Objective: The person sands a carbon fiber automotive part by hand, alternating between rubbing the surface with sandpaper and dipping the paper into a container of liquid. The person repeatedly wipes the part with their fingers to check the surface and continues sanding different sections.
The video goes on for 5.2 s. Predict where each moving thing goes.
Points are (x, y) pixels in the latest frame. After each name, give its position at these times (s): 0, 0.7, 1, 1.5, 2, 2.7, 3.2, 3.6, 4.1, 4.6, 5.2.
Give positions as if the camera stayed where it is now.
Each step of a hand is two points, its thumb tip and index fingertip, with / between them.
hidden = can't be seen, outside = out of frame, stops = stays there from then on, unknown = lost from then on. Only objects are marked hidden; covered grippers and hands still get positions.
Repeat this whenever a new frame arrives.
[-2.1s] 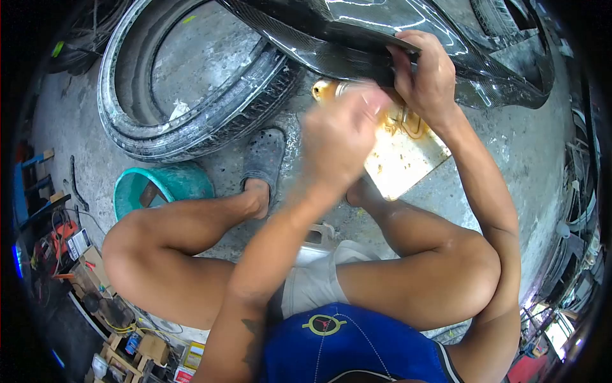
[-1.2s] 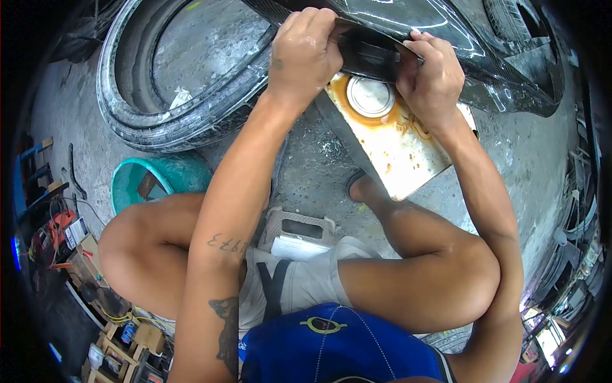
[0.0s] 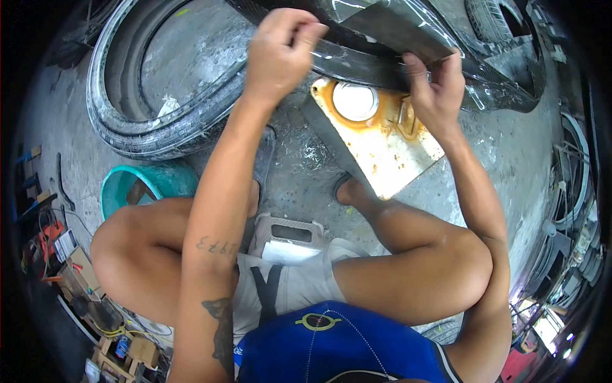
thin gray rectangular sanding/scraper sheet: (400, 31) (573, 275) (556, 240) (540, 198) (526, 189) (524, 170) (528, 175) (526, 184) (515, 173) (511, 166) (520, 173)
left hand: (316, 24)/(310, 20) (319, 50)/(322, 71) (384, 104)/(377, 78) (424, 97)/(433, 96) (408, 116)/(421, 105) (404, 115)/(418, 98) (409, 122)/(424, 113) (422, 100)/(425, 102) (400, 153)/(408, 145) (477, 167)/(470, 156) (403, 160)/(406, 155)
right hand: (403, 57)/(419, 52) (554, 297)/(566, 272) (545, 268)/(549, 242) (539, 210)/(539, 200) (525, 203)/(529, 195) (524, 187)/(524, 177) (524, 194)/(524, 182) (525, 203)/(528, 192) (516, 195)/(518, 181) (505, 192)/(508, 179) (513, 196)/(520, 187)

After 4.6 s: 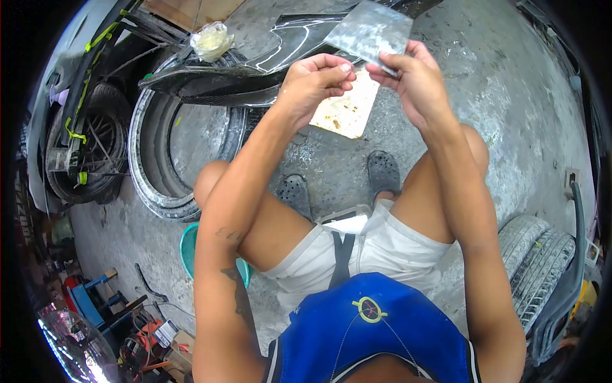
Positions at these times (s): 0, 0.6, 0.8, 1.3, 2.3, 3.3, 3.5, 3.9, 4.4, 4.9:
thin gray rectangular sanding/scraper sheet: (370, 34) (393, 30) (392, 30) (403, 31) (346, 22) (347, 32) (350, 33) (344, 32) (328, 36) (314, 47)
glossy black carbon fiber panel: (296, 54) (296, 54) (296, 54) (296, 54) (296, 54) (321, 53) (322, 54) (323, 53) (325, 55) (307, 61)
left hand: (345, 61)/(349, 60) (336, 102)/(338, 99) (339, 100)/(347, 95) (349, 103)/(349, 98) (319, 38)/(315, 40) (318, 66)/(276, 27) (317, 67)/(276, 30) (314, 67)/(275, 29) (316, 63)/(275, 28) (285, 74)/(277, 30)
right hand: (382, 50)/(390, 42) (401, 45)/(416, 36) (399, 49)/(418, 33) (405, 43)/(424, 34) (347, 32)/(339, 10) (348, 39)/(343, 28) (348, 39)/(347, 25) (342, 39)/(340, 26) (328, 39)/(325, 29) (313, 52)/(310, 39)

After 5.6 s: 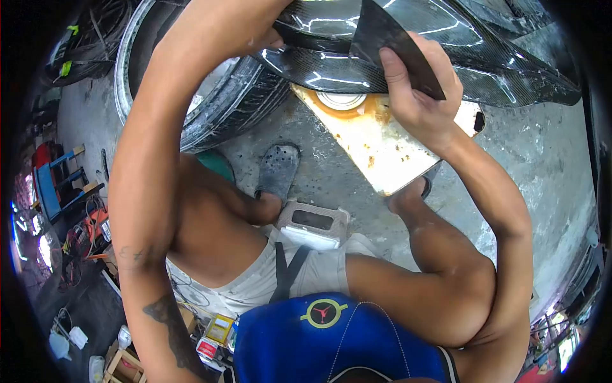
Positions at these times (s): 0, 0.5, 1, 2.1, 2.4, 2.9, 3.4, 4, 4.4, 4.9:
thin gray rectangular sanding/scraper sheet: (392, 43) (432, 32) (492, 84) (501, 97) (493, 99) (497, 89) (509, 71) (355, 23) (351, 36) (357, 58)
glossy black carbon fiber panel: (382, 46) (360, 36) (401, 51) (422, 60) (422, 60) (422, 60) (422, 60) (381, 50) (387, 47) (384, 40)
left hand: (270, 30)/(267, 7) (297, 47)/outside (302, 36)/(318, 29) (332, 39)/(340, 34) (329, 40)/(333, 34) (384, 151)/(399, 146) (364, 80)/(351, 75) (315, 67)/outside (308, 64)/outside (301, 42)/outside
right hand: (379, 54)/(391, 33) (418, 50)/(434, 25) (479, 101)/(484, 84) (488, 109)/(489, 92) (481, 109)/(483, 93) (505, 98)/(507, 72) (534, 85)/(525, 42) (385, 35)/(383, 2) (385, 44)/(379, 26) (399, 65)/(385, 49)

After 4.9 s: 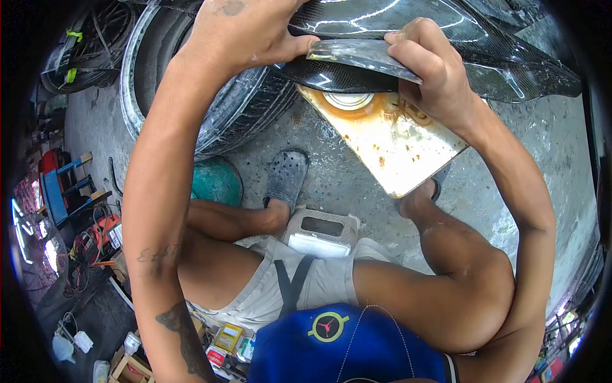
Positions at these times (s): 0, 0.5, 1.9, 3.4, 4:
thin gray rectangular sanding/scraper sheet: (361, 55) (374, 55) (538, 91) (509, 71) (498, 68)
glossy black carbon fiber panel: (387, 36) (390, 30) (427, 57) (429, 48) (425, 47)
left hand: (304, 41)/outside (314, 43)/outside (418, 140)/(416, 131) (423, 41)/outside (430, 43)/outside
right hand: (404, 61)/(389, 41) (403, 58)/(400, 44) (545, 98)/(548, 73) (491, 81)/(487, 57) (484, 82)/(477, 56)

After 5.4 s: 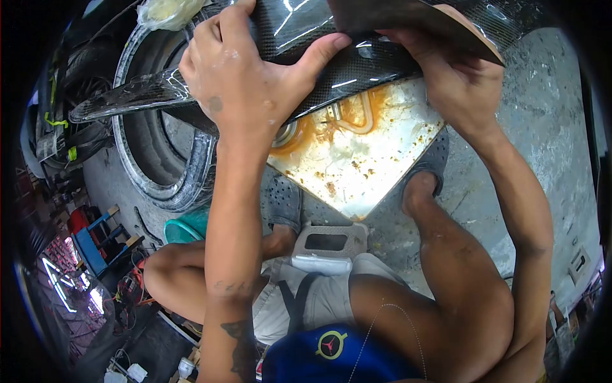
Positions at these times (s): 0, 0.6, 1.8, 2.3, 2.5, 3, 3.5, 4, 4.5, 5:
thin gray rectangular sanding/scraper sheet: (411, 21) (401, 23) (338, 67) (347, 93) (348, 87) (344, 73) (344, 60) (333, 39) (323, 43) (340, 70)
glossy black carbon fiber panel: (320, 48) (319, 46) (309, 33) (293, 22) (293, 23) (290, 24) (299, 26) (307, 28) (318, 19) (305, 23)
left hand: (325, 46)/(251, 3) (323, 64)/(250, 2) (272, 74)/(263, 68) (260, 72)/(260, 86) (267, 73)/(267, 89) (270, 73)/(269, 81) (291, 66)/(273, 72) (304, 58)/(275, 63) (303, 59)/(277, 54) (291, 70)/(274, 79)
right hand: (392, 38)/(382, 22) (426, 42)/(415, 13) (375, 43)/(371, 15) (381, 55)/(365, 38) (378, 54)/(362, 34) (358, 57)/(358, 28) (380, 44)/(357, 19) (376, 31)/(355, 12) (372, 42)/(357, 19) (390, 41)/(369, 26)

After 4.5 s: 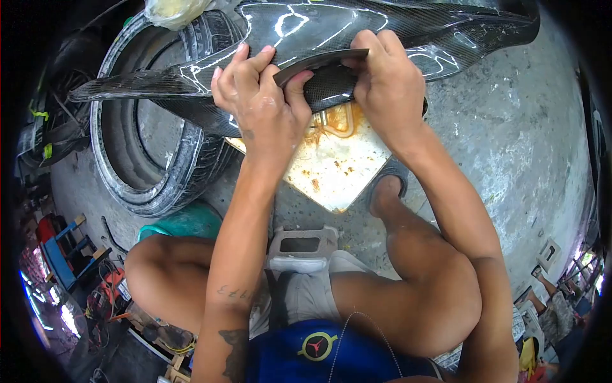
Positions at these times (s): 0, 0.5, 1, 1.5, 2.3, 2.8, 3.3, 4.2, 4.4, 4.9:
thin gray rectangular sanding/scraper sheet: (323, 61) (336, 85) (344, 75) (342, 70) (331, 62) (330, 57) (338, 79) (340, 58) (337, 53) (337, 54)
glossy black carbon fiber panel: (320, 40) (310, 43) (306, 40) (305, 44) (312, 53) (317, 48) (320, 44) (318, 54) (325, 49) (324, 48)
left hand: (304, 72)/(284, 65) (293, 80)/(280, 86) (285, 83)/(285, 73) (289, 81)/(284, 79) (298, 72)/(281, 80) (297, 71)/(281, 81) (288, 87)/(285, 82) (303, 66)/(291, 72) stops
right hand: (361, 64)/(356, 46) (376, 64)/(365, 53) (382, 69)/(370, 45) (381, 69)/(369, 47) (377, 59)/(362, 42) (377, 63)/(363, 47) (382, 70)/(371, 58) (384, 54)/(381, 41) (379, 57)/(375, 40) (379, 46)/(378, 38)

